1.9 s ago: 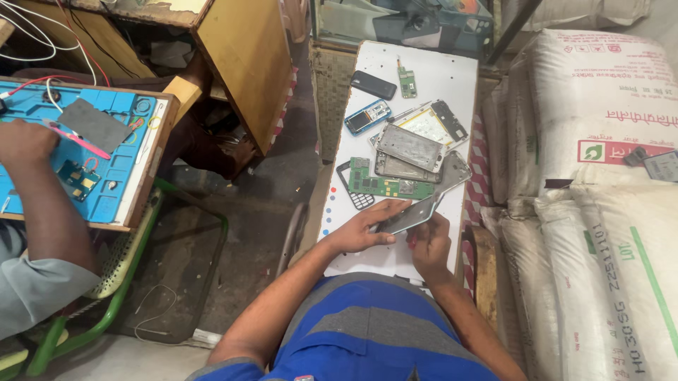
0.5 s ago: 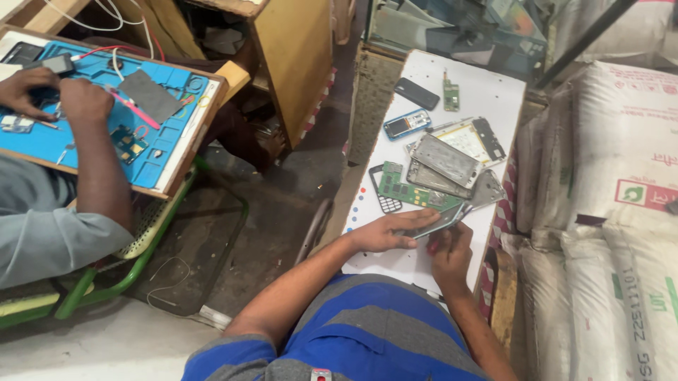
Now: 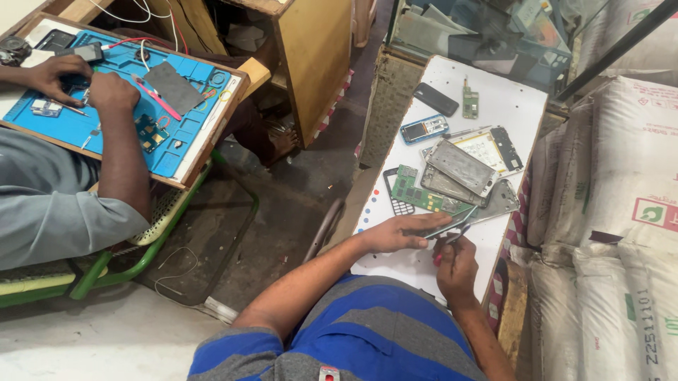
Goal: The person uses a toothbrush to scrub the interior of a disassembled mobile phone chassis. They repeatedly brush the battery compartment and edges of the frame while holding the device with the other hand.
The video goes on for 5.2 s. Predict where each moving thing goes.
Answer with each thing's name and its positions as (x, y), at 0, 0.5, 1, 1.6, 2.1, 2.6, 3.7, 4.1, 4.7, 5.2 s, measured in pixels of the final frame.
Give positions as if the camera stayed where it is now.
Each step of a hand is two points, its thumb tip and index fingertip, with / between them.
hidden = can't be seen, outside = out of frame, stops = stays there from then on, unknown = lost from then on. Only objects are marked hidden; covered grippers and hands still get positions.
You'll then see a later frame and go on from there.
blue and red toothbrush: (451, 240) (481, 225) (474, 231) (460, 243) (462, 242) (478, 236) (461, 237) (460, 238) (451, 241) (467, 238)
left hand: (427, 248)/(447, 219) (429, 259)/(452, 230) (431, 255)/(449, 226) (431, 247)/(446, 218) (434, 258)/(450, 233) (432, 260)/(452, 233) (432, 257)/(451, 228) (432, 254)/(448, 224) (430, 248)/(448, 220) (431, 257)/(451, 228)
right hand: (447, 244)/(451, 235) (465, 238)/(466, 230) (465, 242)/(465, 233) (455, 248)/(457, 238) (454, 250)/(457, 237) (462, 245)/(466, 235) (456, 245)/(458, 236) (453, 245)/(453, 235) (447, 248)/(450, 238) (458, 245)/(463, 235)

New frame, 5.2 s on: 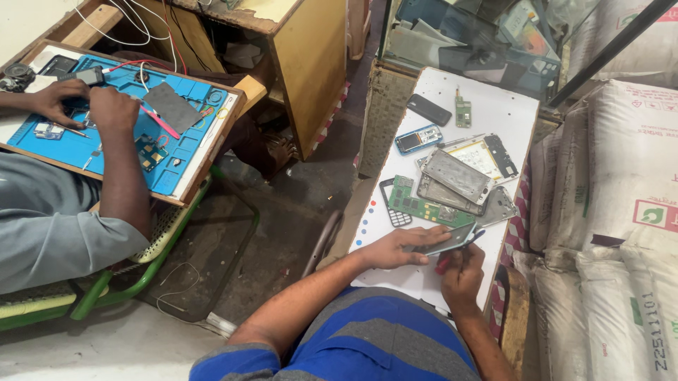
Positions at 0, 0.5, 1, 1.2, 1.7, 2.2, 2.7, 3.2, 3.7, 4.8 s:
dark smartphone chassis: (446, 240) (447, 240) (447, 235) (447, 231) (448, 236) (448, 234) (447, 232) (447, 228) (447, 226) (443, 224)
blue and red toothbrush: (464, 244) (466, 242) (456, 243) (451, 247) (458, 247) (458, 247) (457, 245) (448, 247) (459, 243) (463, 243)
left hand: (428, 265)/(447, 235) (427, 266)/(446, 237) (427, 262)/(446, 232) (428, 257)/(444, 227) (427, 262)/(445, 230) (429, 258)/(445, 228) (427, 256)/(443, 228) (428, 257)/(444, 229) (426, 252)/(442, 226) (425, 250)/(443, 219)
right hand: (455, 252)/(459, 242) (457, 250)/(460, 242) (449, 252)/(452, 242) (445, 254)/(450, 246) (449, 253)/(455, 244) (450, 254)/(455, 245) (450, 252)/(455, 243) (443, 254)/(446, 247) (451, 255)/(455, 244) (455, 253)/(460, 245)

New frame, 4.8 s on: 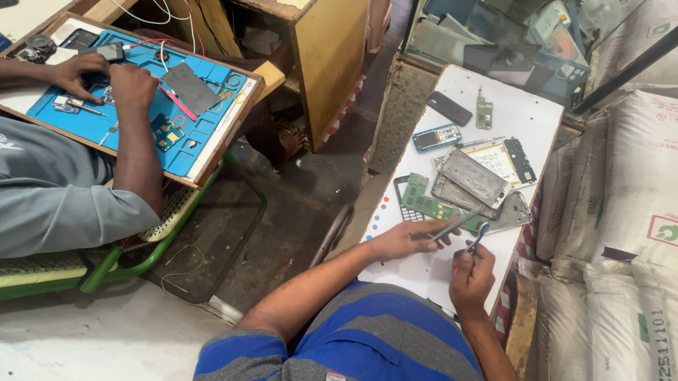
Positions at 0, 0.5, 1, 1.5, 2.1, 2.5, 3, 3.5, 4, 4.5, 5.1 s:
dark smartphone chassis: (456, 224) (459, 232) (459, 241) (461, 235) (461, 232) (457, 221) (460, 225) (457, 224) (458, 223) (461, 230) (459, 230)
left hand: (436, 249)/(455, 219) (440, 259)/(461, 226) (441, 264)/(462, 227) (441, 262)/(463, 227) (441, 259)/(462, 226) (441, 248)/(458, 230) (440, 252)/(459, 227) (438, 248)/(454, 238) stops

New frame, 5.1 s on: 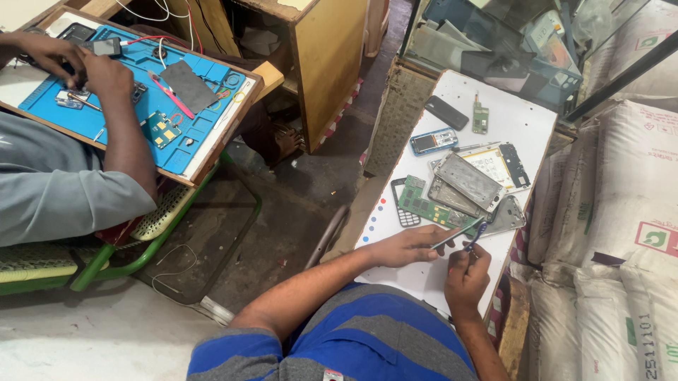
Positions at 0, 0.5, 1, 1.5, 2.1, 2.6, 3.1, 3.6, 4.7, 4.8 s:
blue and red toothbrush: (474, 243) (462, 243) (473, 242) (471, 238) (475, 240) (464, 244) (469, 243) (470, 242) (457, 243) (465, 240)
left hand: (437, 254)/(454, 237) (436, 247)/(452, 237) (435, 257)/(455, 229) (436, 262)/(457, 233) (434, 254)/(454, 225) (434, 256)/(453, 231) (436, 256)/(456, 230) (433, 246)/(446, 243) (428, 236)/(443, 243) (428, 236)/(444, 243)

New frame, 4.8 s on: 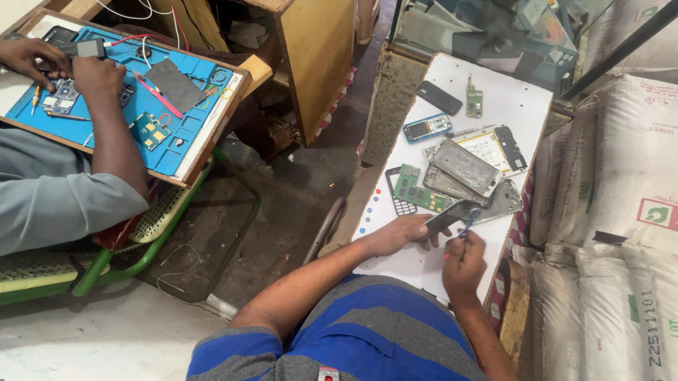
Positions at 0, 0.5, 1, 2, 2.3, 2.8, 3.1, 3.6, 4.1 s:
dark smartphone chassis: (447, 218) (442, 214) (438, 210) (442, 204) (446, 210) (444, 215) (443, 217) (437, 202) (436, 205)
blue and red toothbrush: (466, 229) (456, 230) (456, 224) (454, 221) (453, 224) (432, 230) (439, 229) (417, 235) (439, 222)
left hand: (427, 227)/(444, 233) (426, 219)/(441, 226) (420, 211)/(434, 223) (419, 207)/(434, 221) (422, 212)/(435, 228) (416, 212)/(430, 232) (413, 210)/(429, 236) (404, 197)/(432, 223) (410, 201)/(428, 226)
right hand: (457, 240)/(461, 234) (450, 238)/(456, 228) (447, 237)/(461, 216) (448, 235)/(452, 220) (449, 239)/(454, 222) (434, 245)/(436, 228) (437, 242)/(439, 223) (425, 246)/(422, 231) (440, 238)/(445, 221)

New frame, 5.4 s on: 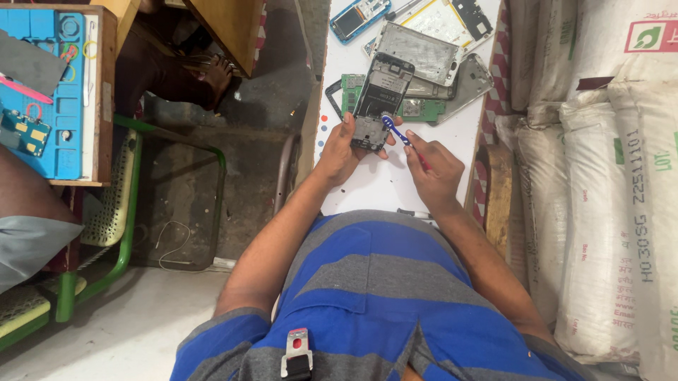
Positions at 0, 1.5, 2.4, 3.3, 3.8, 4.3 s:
dark smartphone chassis: (380, 102) (386, 110) (398, 134) (403, 139) (403, 137) (402, 133)
blue and red toothbrush: (406, 142) (415, 135) (403, 159) (398, 160) (403, 159) (400, 153)
left hand: (344, 111)/(389, 119) (351, 118)/(389, 122) (384, 150)/(388, 158) (385, 143)/(393, 156) (390, 155)/(394, 151) (387, 147)/(396, 125)
right hand: (406, 147)/(409, 130) (415, 144)/(419, 126) (394, 165)/(403, 153) (400, 162)/(407, 157) (401, 163)/(409, 158) (405, 157)/(411, 150)

